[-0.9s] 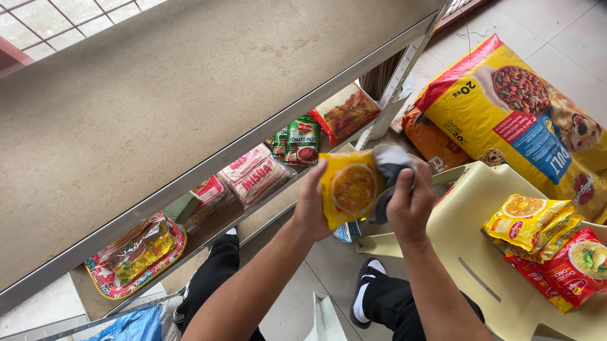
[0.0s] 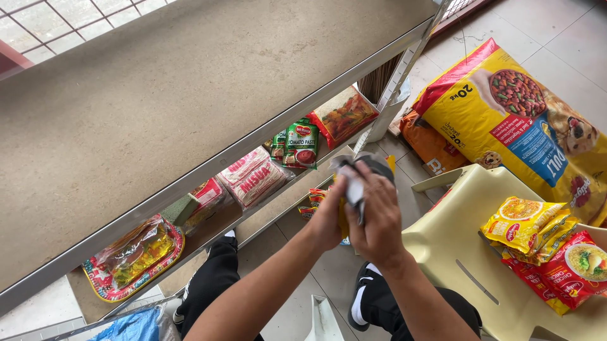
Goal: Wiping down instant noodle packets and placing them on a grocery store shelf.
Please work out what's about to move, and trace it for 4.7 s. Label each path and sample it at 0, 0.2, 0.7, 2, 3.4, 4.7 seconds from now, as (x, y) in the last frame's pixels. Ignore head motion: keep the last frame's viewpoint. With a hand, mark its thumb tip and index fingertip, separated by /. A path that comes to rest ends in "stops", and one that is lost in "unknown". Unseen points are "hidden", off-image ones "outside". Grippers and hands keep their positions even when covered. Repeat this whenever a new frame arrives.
yellow instant noodle packet: (345, 207) (334, 189) (351, 187) (355, 166) (368, 183) (446, 126)
grey and white wiping cloth: (361, 180) (363, 180) (375, 183) (431, 174) (399, 166) (404, 202)
left hand: (342, 180)/(366, 180) (307, 166)/(356, 166) (308, 165)/(361, 160) (342, 176)/(341, 162) (334, 177)/(369, 163) (425, 148)/(435, 108)
right hand: (351, 201)/(353, 174) (348, 203)/(352, 172) (372, 188)/(375, 162) (462, 167)/(440, 152) (403, 177)/(391, 159) (436, 179)/(412, 174)

